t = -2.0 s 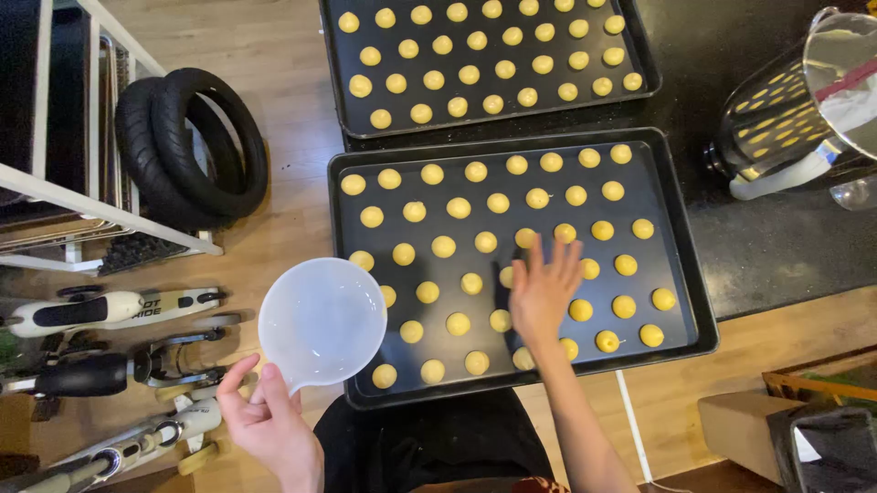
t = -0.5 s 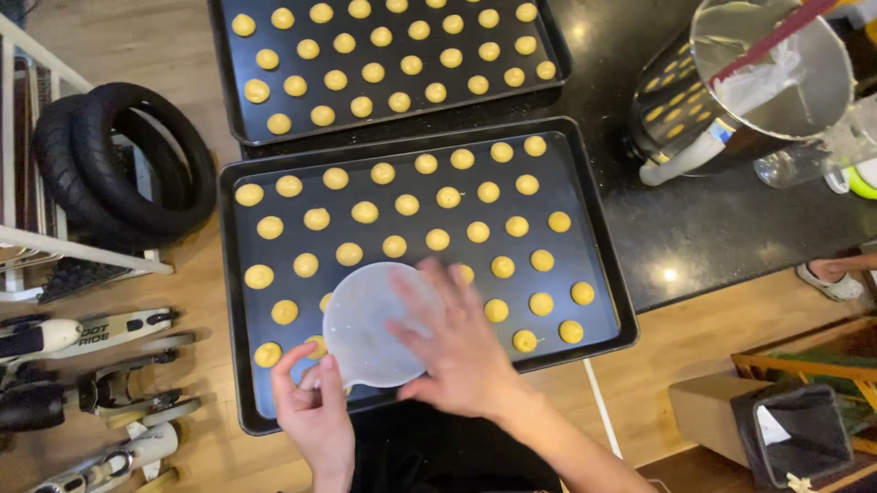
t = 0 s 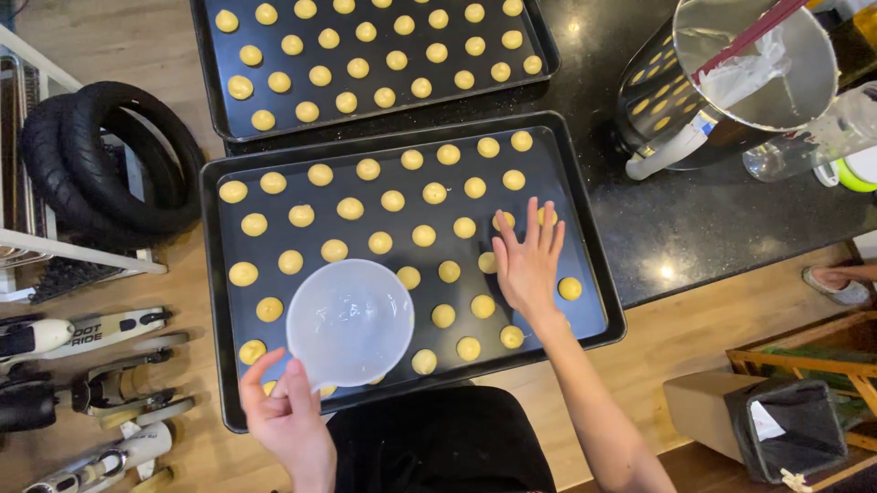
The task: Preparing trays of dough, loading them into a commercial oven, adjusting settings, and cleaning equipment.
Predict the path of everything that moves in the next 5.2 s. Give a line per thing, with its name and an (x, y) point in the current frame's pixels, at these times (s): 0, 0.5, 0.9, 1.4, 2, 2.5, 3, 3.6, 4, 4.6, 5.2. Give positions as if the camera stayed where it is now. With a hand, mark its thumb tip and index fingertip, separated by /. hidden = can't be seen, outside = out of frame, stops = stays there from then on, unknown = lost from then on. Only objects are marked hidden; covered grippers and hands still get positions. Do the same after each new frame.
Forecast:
translucent white plastic measuring cup: (349, 323) (328, 331) (329, 333) (323, 338) (312, 359) (294, 350) (233, 363) (226, 362) (139, 374) (97, 396) (18, 427)
left hand: (296, 370)/(276, 359) (274, 382)/(254, 371) (273, 385)/(255, 373) (266, 390)/(251, 381) (257, 418)/(241, 409) (232, 409)/(214, 397) (164, 427)/(148, 414) (153, 412)/(134, 397) (65, 442)/(47, 434) (20, 468)/(6, 456) outside
right hand: (496, 241)/(501, 212) (528, 235)/(544, 207) (548, 237)/(560, 213) (537, 274)/(540, 247) (506, 280)/(504, 247) (477, 283)/(479, 253) (460, 288)/(466, 257) (337, 340)/(362, 281) (395, 290)/(406, 260) (342, 307)/(356, 275) (263, 329)/(283, 294)

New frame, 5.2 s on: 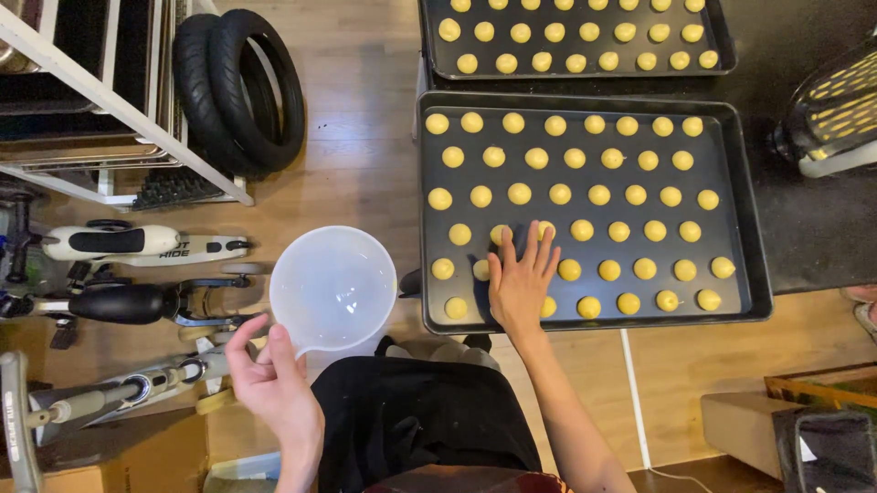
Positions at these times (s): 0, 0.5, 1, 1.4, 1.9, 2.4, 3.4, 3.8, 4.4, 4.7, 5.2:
translucent white plastic measuring cup: (333, 289) (303, 306) (311, 303) (362, 313) (342, 303) (338, 305) (353, 292) (350, 291) (339, 291) (359, 285) (509, 318)
left hand: (278, 334)/(263, 323) (246, 351)/(229, 340) (250, 343)/(237, 331) (308, 338)/(291, 323) (282, 331)/(267, 318) (276, 333)/(261, 320) (292, 315)/(278, 302) (289, 315)/(274, 301) (278, 316)/(264, 305) (301, 315)/(286, 305) (466, 341)/(453, 327)
right hand: (489, 256)/(507, 230) (468, 254)/(480, 225) (441, 278)/(455, 248) (320, 378)/(364, 362) (446, 328)/(464, 297) (468, 287)/(493, 259) (519, 330)/(526, 303) (527, 318)/(546, 298) (544, 287)/(561, 266) (555, 289)/(573, 264) (537, 383)/(557, 351)

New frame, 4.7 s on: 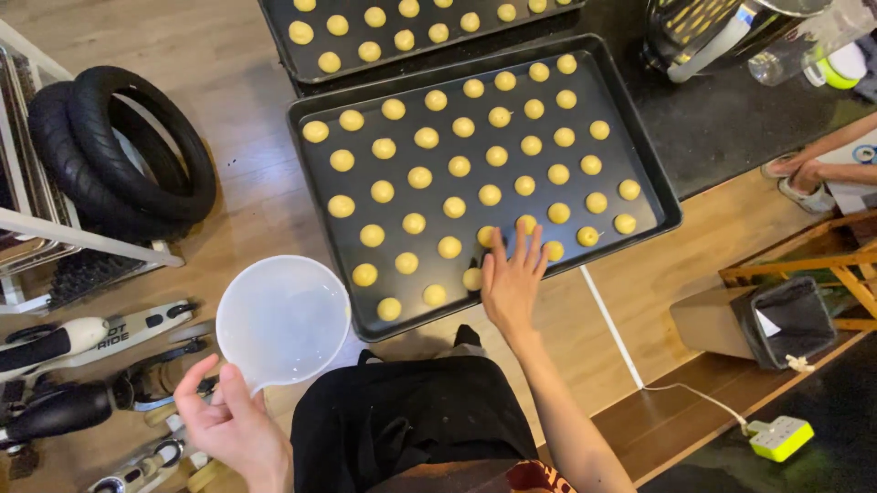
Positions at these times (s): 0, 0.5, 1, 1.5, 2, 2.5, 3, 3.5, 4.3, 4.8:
translucent white plastic measuring cup: (284, 319) (443, 302) (456, 333) (465, 349) (461, 352) (480, 338) (483, 334) (492, 322) (555, 303) (514, 314)
left hand: (229, 370)/(210, 366) (406, 340)/(389, 330) (435, 388)/(415, 386) (446, 408)/(427, 407) (443, 411)/(425, 410) (460, 394)/(440, 392) (463, 390)/(442, 388) (469, 376)/(450, 373) (526, 342)/(508, 332) (487, 363)/(467, 357)
right hand: (487, 258)/(497, 229) (470, 362)/(490, 322) (549, 252)/(537, 223) (546, 290)/(526, 270) (594, 256)/(575, 237) (577, 260)/(568, 237) (581, 233)/(580, 204) (600, 257)/(598, 226) (610, 356)/(603, 321) (608, 228)/(614, 200)

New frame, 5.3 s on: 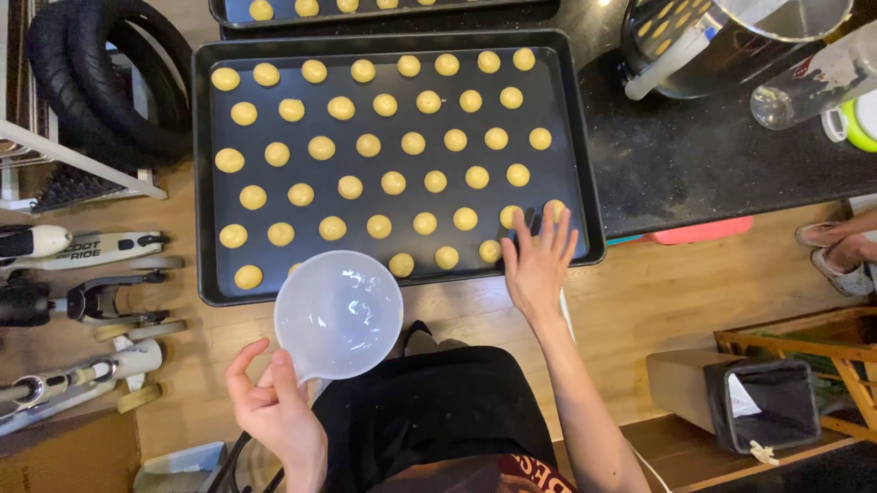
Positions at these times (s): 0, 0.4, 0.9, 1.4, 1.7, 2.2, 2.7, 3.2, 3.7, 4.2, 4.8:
translucent white plastic measuring cup: (338, 315) (332, 314) (332, 314) (342, 316) (336, 322) (344, 327) (516, 254) (788, 117) outside outside outside
left hand: (281, 359)/(259, 347) (274, 360)/(252, 349) (272, 360)/(254, 349) (282, 361)/(262, 348) (278, 368)/(257, 356) (283, 372)/(263, 358) (452, 269)/(443, 247) (714, 118)/(701, 87) outside outside outside
right hand: (502, 242)/(517, 214) (548, 238)/(560, 216) (582, 263)/(584, 240) (538, 267)/(545, 247) (532, 263)/(542, 244) (487, 278)/(499, 251) (662, 254)/(615, 237) outside outside (657, 9)/(665, 15) (652, 24)/(655, 23)

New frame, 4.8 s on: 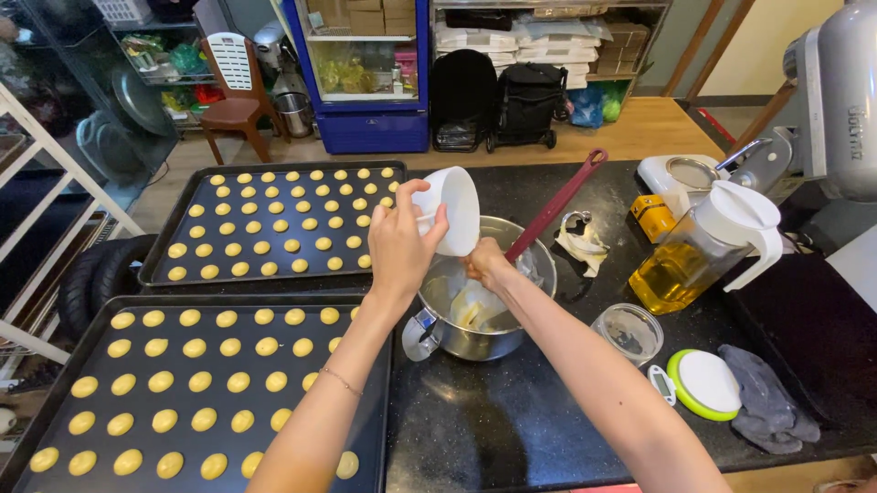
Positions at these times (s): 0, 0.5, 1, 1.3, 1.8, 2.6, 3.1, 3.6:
translucent white plastic measuring cup: (447, 211) (448, 212) (451, 212) (453, 211) (453, 212) (454, 208) (426, 231) (504, 417)
left hand: (440, 205)/(424, 185) (435, 205)/(417, 187) (442, 208)/(423, 188) (452, 214)/(439, 193) (458, 217)/(449, 196) (470, 237)/(471, 219) (388, 235)/(363, 221) (461, 425)/(450, 410)
right hand: (460, 250)/(462, 249) (461, 228)/(469, 239) (467, 232)/(470, 239) (469, 235)/(474, 237) (455, 240)/(458, 248) (460, 255)/(467, 260) (471, 257)/(480, 255) (466, 251)/(498, 259)

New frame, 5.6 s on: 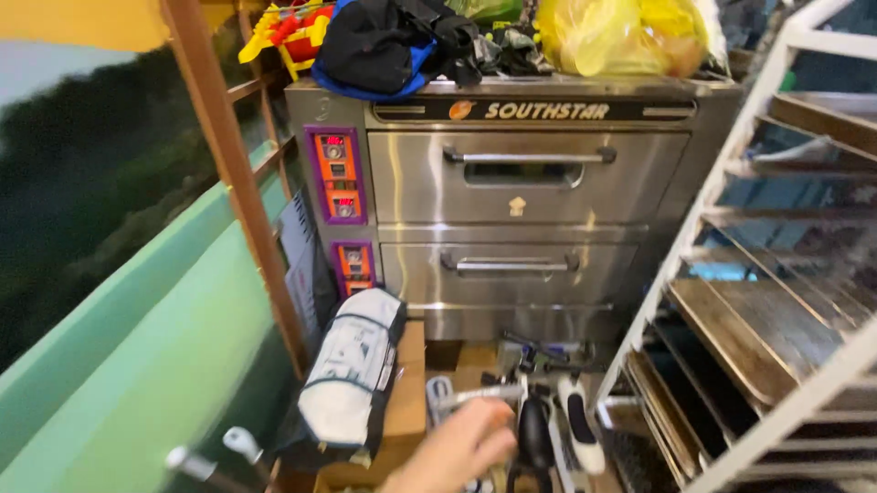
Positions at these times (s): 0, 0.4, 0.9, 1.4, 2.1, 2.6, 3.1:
stainless steel oven door with window: (523, 178) (523, 178) (491, 168) (497, 179) (519, 212) (569, 210) hidden
left hand: (505, 441)/(507, 421) (468, 195)/(462, 194) (486, 176)/(478, 163) (510, 207)/(495, 202) (509, 277)/(513, 276) unknown
right hand: (525, 480)/(530, 469) (513, 200)/(515, 200) (493, 173)/(494, 152) (511, 196)/(512, 180) (519, 268)/(523, 242) outside/(598, 490) unknown

